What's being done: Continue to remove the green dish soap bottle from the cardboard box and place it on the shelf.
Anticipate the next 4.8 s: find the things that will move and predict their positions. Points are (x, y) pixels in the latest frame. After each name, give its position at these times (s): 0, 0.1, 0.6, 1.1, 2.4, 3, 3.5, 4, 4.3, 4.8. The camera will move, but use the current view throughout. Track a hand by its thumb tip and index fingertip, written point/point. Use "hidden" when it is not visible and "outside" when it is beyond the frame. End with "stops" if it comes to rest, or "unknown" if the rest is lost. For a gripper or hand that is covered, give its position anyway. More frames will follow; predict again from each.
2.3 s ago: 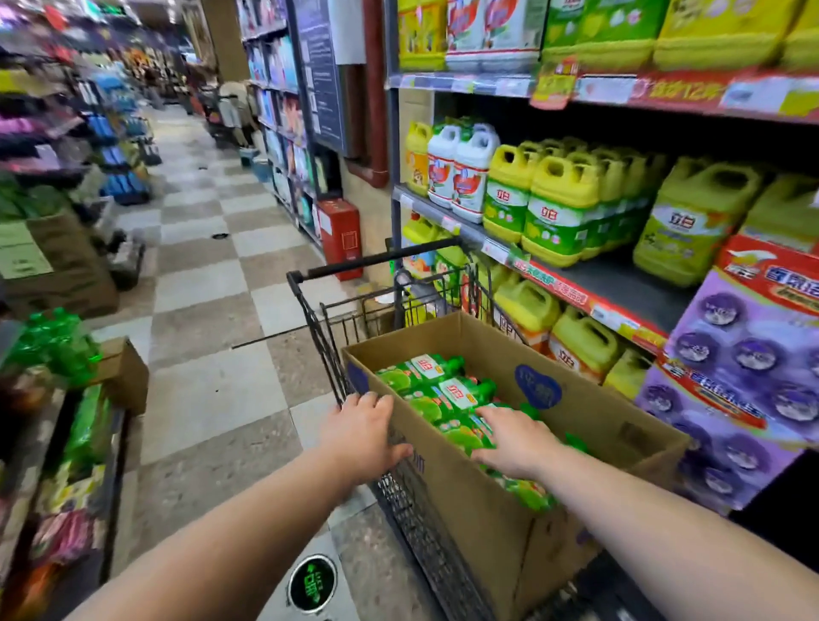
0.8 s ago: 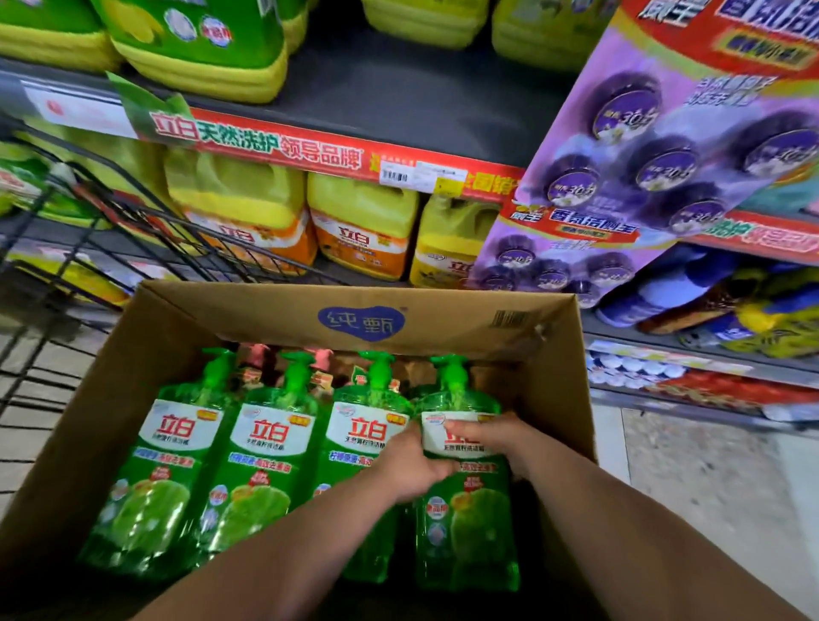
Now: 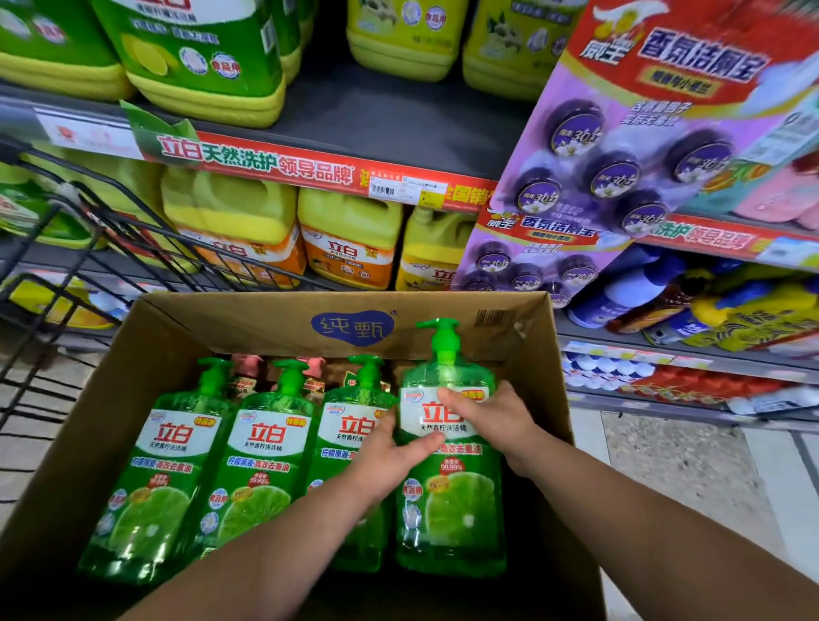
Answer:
green dish soap pump bottle: (449, 461) (445, 452) (530, 411) outside outside outside outside outside outside outside
left hand: (444, 436)/(425, 412) (443, 421)/(412, 398) (539, 372)/(506, 332) outside outside outside outside outside outside outside
right hand: (428, 395)/(463, 390) (428, 384)/(457, 379) (537, 323)/(538, 313) outside outside outside outside outside outside outside

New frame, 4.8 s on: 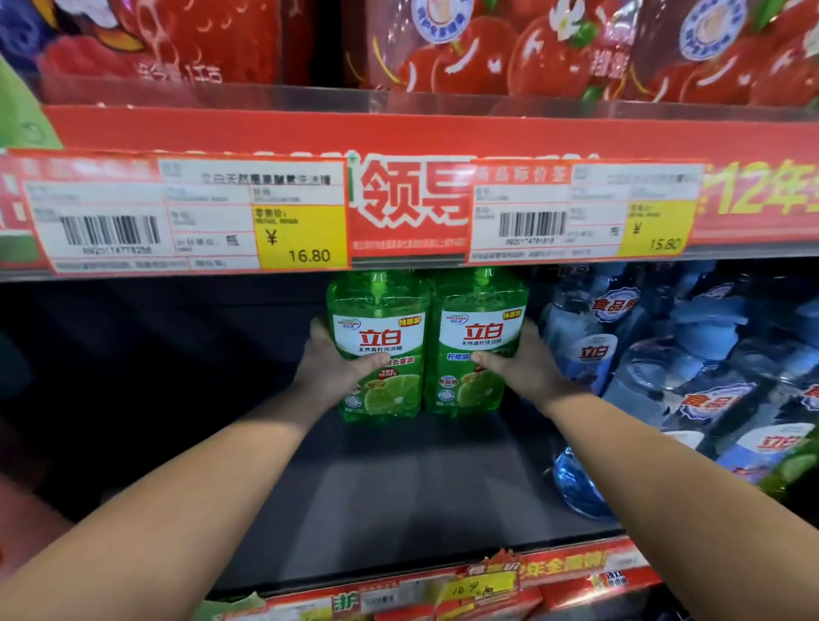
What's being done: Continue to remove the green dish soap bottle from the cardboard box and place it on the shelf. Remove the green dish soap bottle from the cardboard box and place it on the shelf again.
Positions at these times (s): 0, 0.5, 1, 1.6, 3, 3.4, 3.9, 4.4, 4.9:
green dish soap pump bottle: (473, 343) (473, 341) (471, 339) (480, 326) stops
green dish soap pump bottle: (379, 346) (382, 344) (378, 340) (385, 326) stops
left hand: (388, 356)/(342, 326) (391, 356)/(347, 321) (387, 384)/(336, 356) (296, 529)/(247, 455) unknown
right hand: (471, 358)/(496, 325) (471, 356)/(498, 325) (473, 377)/(513, 335) (338, 502)/(341, 423) unknown

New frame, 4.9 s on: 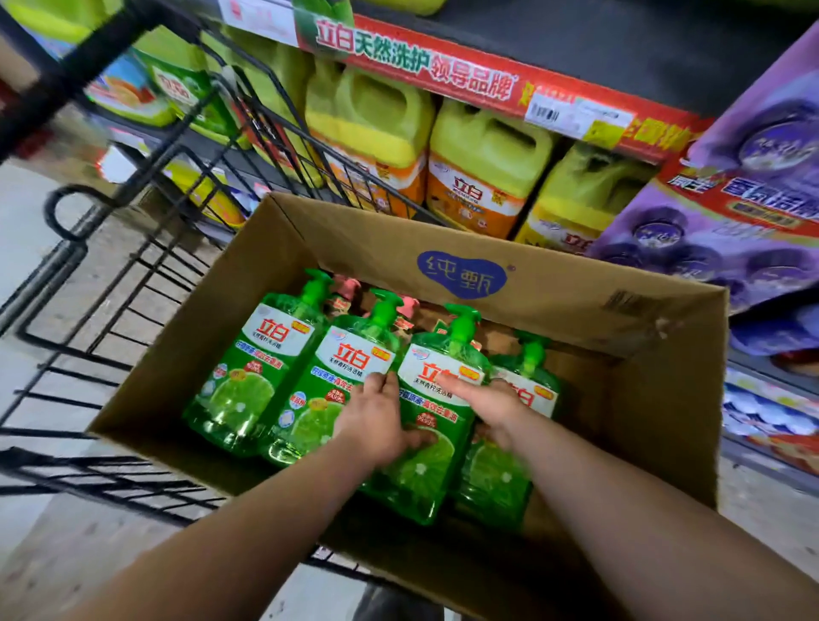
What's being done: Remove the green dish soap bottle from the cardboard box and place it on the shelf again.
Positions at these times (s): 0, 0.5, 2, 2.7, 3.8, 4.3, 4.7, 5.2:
green dish soap pump bottle: (431, 416) (438, 421) outside hidden hidden outside outside outside
left hand: (436, 430)/(391, 361) (440, 440)/(398, 365) outside unknown
right hand: (428, 382)/(447, 388) (442, 379)/(479, 381) outside unknown

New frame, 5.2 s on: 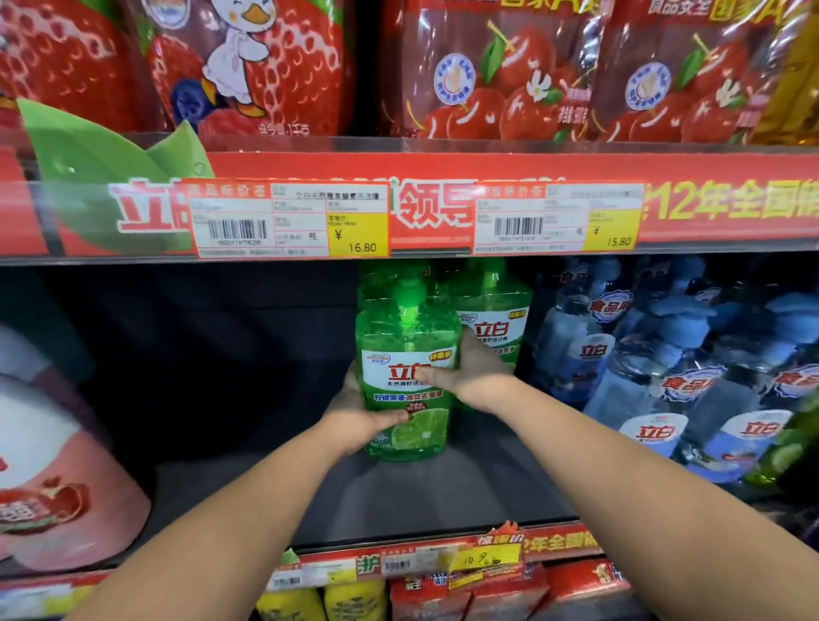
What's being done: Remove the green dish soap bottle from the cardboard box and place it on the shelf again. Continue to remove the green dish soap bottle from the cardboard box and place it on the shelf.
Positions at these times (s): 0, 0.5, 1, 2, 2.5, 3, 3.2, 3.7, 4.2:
left hand: (405, 418)/(371, 367) (402, 416)/(365, 387) (281, 530)/(236, 468) unknown
right hand: (412, 370)/(444, 337) (408, 370)/(443, 339) (336, 454)/(329, 369) unknown

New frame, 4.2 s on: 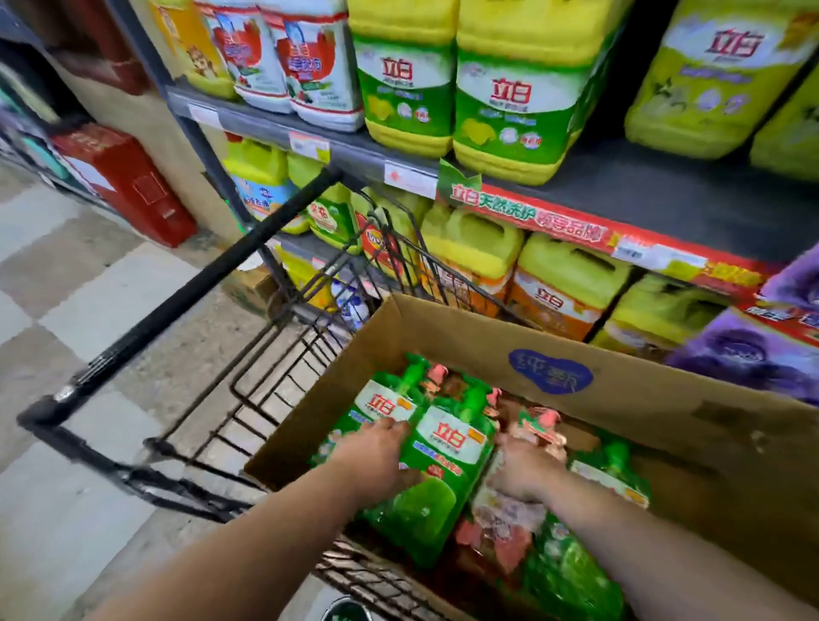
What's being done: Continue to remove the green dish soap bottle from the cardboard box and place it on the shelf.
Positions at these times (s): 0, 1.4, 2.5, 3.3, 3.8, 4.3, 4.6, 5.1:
green dish soap pump bottle: (438, 471) (460, 445) outside hidden hidden hidden hidden hidden
left hand: (424, 469)/(407, 419) (453, 462)/(446, 420) outside unknown
right hand: (478, 474)/(489, 438) (463, 420)/(487, 410) outside unknown

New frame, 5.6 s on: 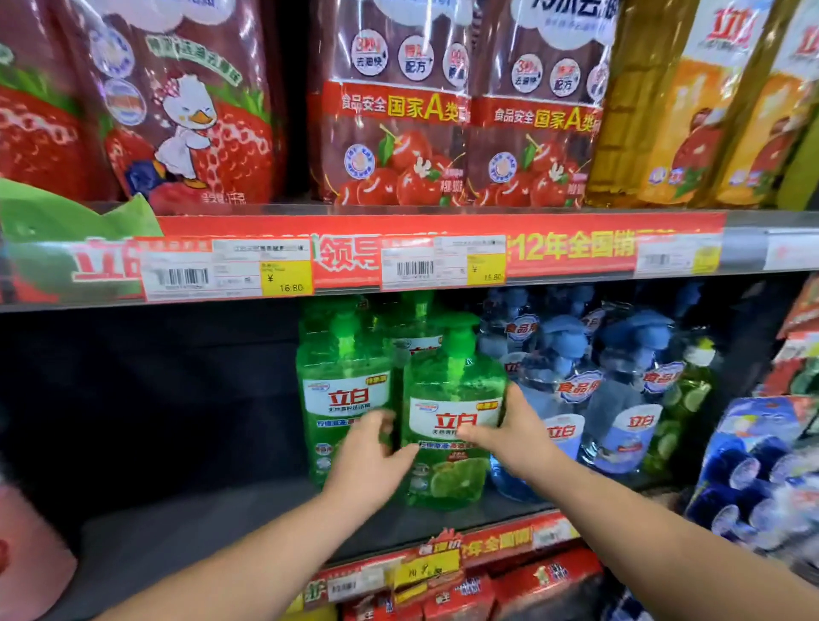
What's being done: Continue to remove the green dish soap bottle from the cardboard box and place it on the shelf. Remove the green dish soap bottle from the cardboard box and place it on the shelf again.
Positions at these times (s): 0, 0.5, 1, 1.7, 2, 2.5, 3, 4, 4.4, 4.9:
green dish soap pump bottle: (452, 420) (446, 398) (437, 392) (437, 390) (437, 390) hidden hidden hidden hidden hidden
left hand: (413, 442)/(397, 415) (355, 420)/(311, 378) (351, 418)/(307, 377) (329, 448)/(284, 399) (296, 535)/(272, 468) outside unknown
right hand: (459, 432)/(479, 394) (442, 430)/(469, 401) (436, 419)/(457, 389) (435, 444)/(461, 386) (364, 513)/(364, 442) outside unknown

